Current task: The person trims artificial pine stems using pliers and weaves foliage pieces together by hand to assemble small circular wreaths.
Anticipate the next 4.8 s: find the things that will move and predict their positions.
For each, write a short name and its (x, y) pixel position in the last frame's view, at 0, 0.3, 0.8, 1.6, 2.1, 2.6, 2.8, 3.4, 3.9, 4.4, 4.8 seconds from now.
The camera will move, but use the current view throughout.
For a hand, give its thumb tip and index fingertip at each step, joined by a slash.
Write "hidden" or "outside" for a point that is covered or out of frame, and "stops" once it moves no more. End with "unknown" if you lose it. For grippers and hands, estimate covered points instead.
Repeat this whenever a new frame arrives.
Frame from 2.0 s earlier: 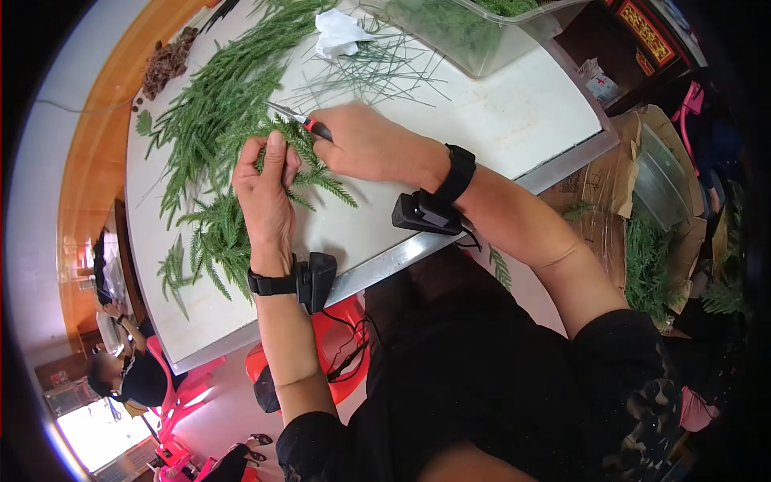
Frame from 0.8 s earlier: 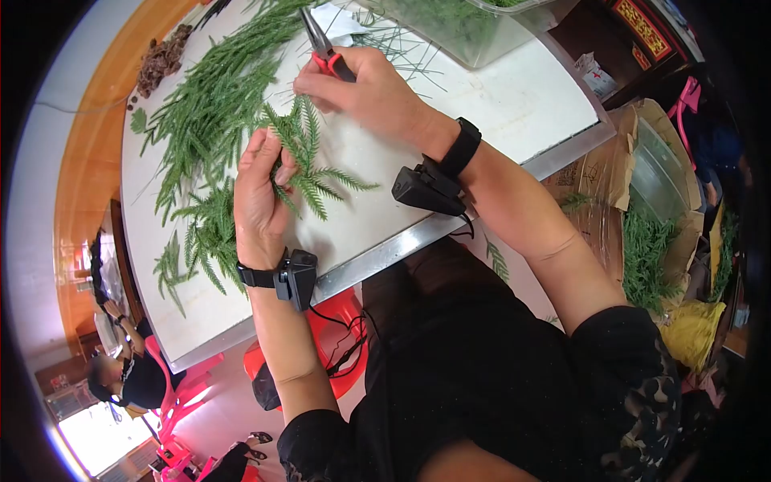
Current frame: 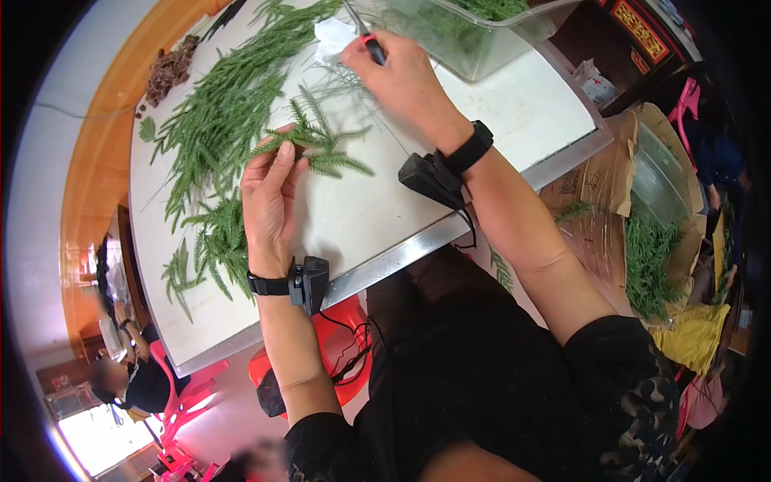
red-handled needle-nose pliers: (366, 37) (324, 92) (336, 72) (344, 73) (339, 76) (338, 78) (335, 81) (331, 83) (318, 117) (319, 116) (315, 122)
small green pine wreath: (313, 145) (311, 145) (294, 151) (236, 236) hidden hidden hidden hidden hidden hidden hidden
small green pine wreath: (178, 272) (178, 272) (178, 272) (178, 272) (178, 272) (179, 270) (186, 276) (210, 160) (281, 148) (295, 150) (305, 159)
bunch of small pine wreaths: (223, 236) (223, 236) (223, 236) (245, 244) (245, 241) (230, 242) stops
left hand: (289, 146)/(291, 135) (288, 147)/(283, 127) (275, 148)/(268, 134) (220, 237)/(203, 222) (226, 237)/(212, 218) (174, 275)/(164, 269) (173, 284)/(165, 282) (194, 169)/(189, 163) (263, 149)/(254, 139) (276, 149)/(269, 138) (288, 149)/(287, 139)
right hand: (355, 56)/(367, 55) (316, 123)/(327, 120) (314, 98)/(321, 108) (318, 89)/(329, 100) (316, 92)/(330, 101) (333, 98)/(323, 105) (330, 104)/(319, 109) (332, 106)/(328, 110) (329, 138)/(335, 139) (331, 136)/(341, 139) (330, 145)/(333, 142)

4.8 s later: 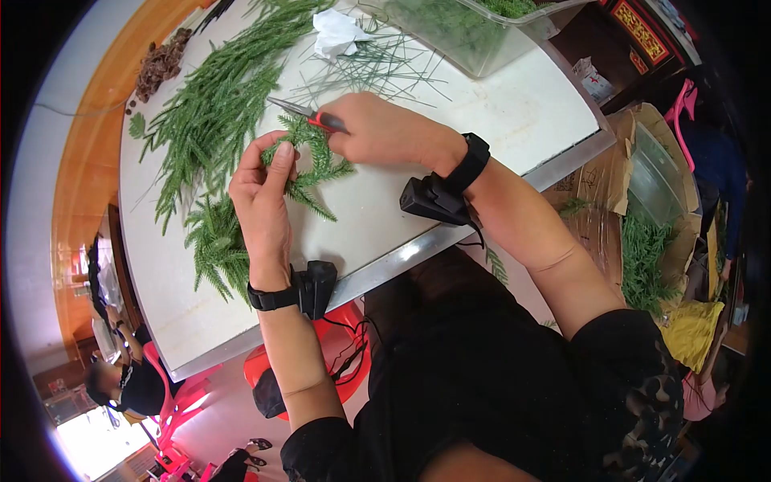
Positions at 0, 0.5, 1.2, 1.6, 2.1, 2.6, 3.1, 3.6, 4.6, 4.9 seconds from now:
red-handled needle-nose pliers: (316, 117) (309, 126) (309, 130) (310, 116) (357, 49) (393, 29) (426, 86) (431, 110) (429, 108) (447, 107)
small green pine wreath: (306, 157) (305, 163) (307, 164) (302, 164) (315, 163) (317, 158) (321, 166) (325, 166) hidden hidden
bunch of small pine wreaths: (222, 243) (222, 243) (222, 243) (222, 243) (222, 243) (222, 243) (222, 243) (222, 243) (242, 232) (231, 228)
right hand: (332, 141)/(335, 139) (325, 149)/(320, 140) (330, 148)/(329, 138) (327, 137)/(317, 126) (318, 84)/(323, 95) (390, 55)/(397, 52) (432, 110)/(442, 100) (451, 135)/(449, 124) (451, 117)/(443, 105) (492, 110)/(488, 103)

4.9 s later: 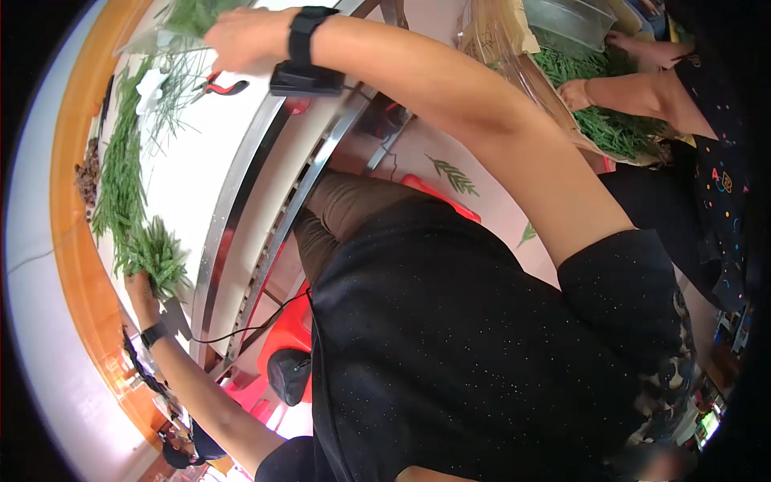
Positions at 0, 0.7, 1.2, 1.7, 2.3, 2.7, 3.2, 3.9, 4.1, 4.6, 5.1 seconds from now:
bunch of small pine wreaths: (154, 255) (53, 161) outside outside outside stops
left hand: (138, 263)/(138, 255) (46, 211)/(50, 185) outside (186, 7)/outside (87, 207)/(90, 209) (122, 266)/(121, 261) (114, 272)/(111, 267) (84, 266)/(83, 262) (59, 288)/(58, 291) (56, 314)/(55, 314) (106, 243)/(101, 238)
right hand: (220, 62)/(227, 56) (351, 116)/(341, 104) (411, 141)/(405, 132) (398, 134)/(388, 120) (340, 155)/(329, 145) (149, 221)/(146, 221) (127, 201)/(133, 199) (140, 184)/(148, 181) (139, 170)/(143, 165) (108, 120)/(123, 116) (77, 193)/(89, 198)

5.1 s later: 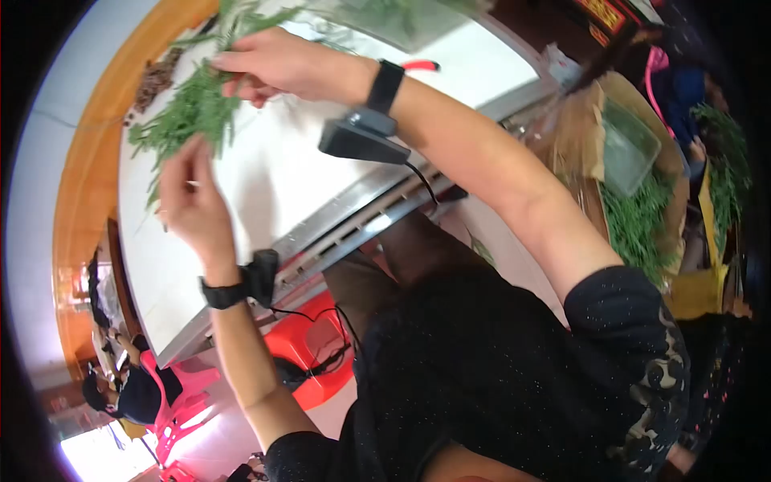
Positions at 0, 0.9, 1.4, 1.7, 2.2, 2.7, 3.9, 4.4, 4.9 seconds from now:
green artificial pine stem: (231, 42) (243, 26) (247, 55) (240, 59) (255, 58) (257, 89) (224, 278) (245, 232) (251, 150)
left hand: (203, 149)/(199, 138) (190, 109)/(205, 102) (175, 133)/(186, 126) (172, 138)/(184, 131) (194, 128)/(208, 122) (196, 125)/(203, 110) (206, 280)/(203, 266) (229, 221)/(222, 211) (220, 150)/(229, 140)
right hand: (214, 63)/(217, 82) (242, 37)/(224, 47) (277, 37)/(264, 29) (276, 39)/(262, 39) (281, 19)/(279, 25) (257, 53)/(256, 60) (209, 272)/(214, 266) (230, 219)/(235, 215) (223, 123)/(226, 130)

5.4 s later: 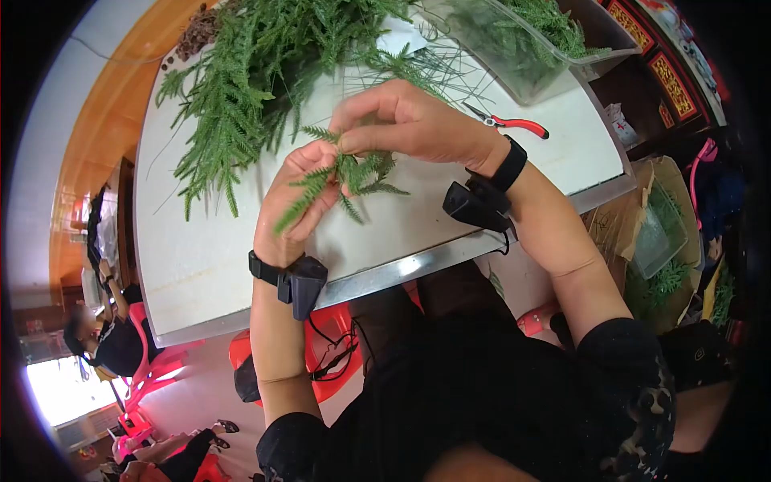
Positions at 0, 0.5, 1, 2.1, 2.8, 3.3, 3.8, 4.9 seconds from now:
green artificial pine stem: (353, 171) (356, 162) (345, 162) (339, 163) (359, 178) (344, 148) (316, 175) (366, 232)
left hand: (330, 153)/(338, 152) (336, 151)/(329, 143) (335, 152)/(324, 145) (307, 143)/(305, 133) (315, 174)/(339, 166) (343, 165)/(339, 160) (295, 202)/(298, 182) (332, 187)/(323, 190)
right hand: (344, 147)/(334, 147) (342, 131)/(340, 128) (340, 133)/(334, 126) (334, 119)/(325, 131) (347, 151)/(336, 151) (344, 133)/(339, 117) (351, 195)/(324, 206) (348, 172)/(352, 184)

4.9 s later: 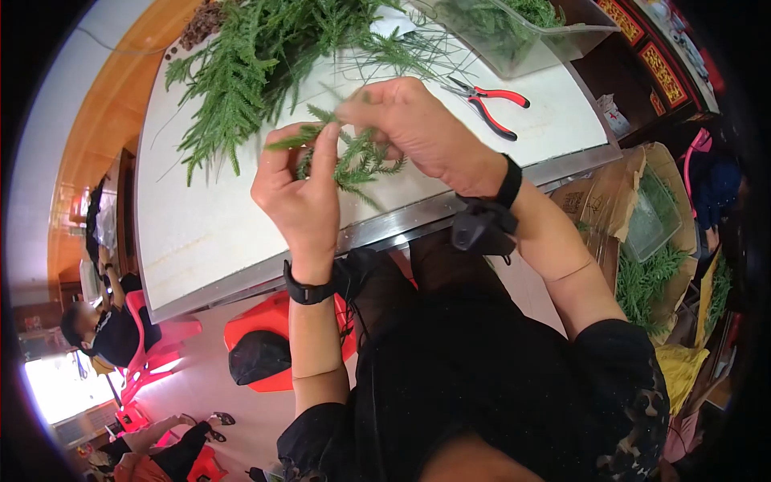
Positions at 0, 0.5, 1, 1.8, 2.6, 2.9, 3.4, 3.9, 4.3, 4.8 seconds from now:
green artificial pine stem: (352, 154) (227, 190) (175, 238) hidden (172, 232) stops
green artificial pine stem: hidden hidden hidden hidden hidden (357, 62) (390, 80) (379, 95) (369, 127) (372, 145)
left hand: (325, 128)/(316, 132) (198, 177)/(196, 177) (159, 238)/(165, 243) (197, 89)/(199, 75) (262, 84)/(274, 56) (384, 166)/(409, 149) (391, 206)/(408, 197) (296, 100)/(295, 90) (336, 105)/(334, 88) (352, 124)/(345, 107)
right hand: (338, 114)/(342, 130) (343, 68)/(334, 70) (373, 78)/(370, 77) (379, 67)/(380, 71) (371, 71)/(370, 78) (391, 33)/(360, 54) (387, 38)/(374, 49) (368, 55)/(363, 66) (356, 89)/(353, 96) (363, 115)/(364, 122)

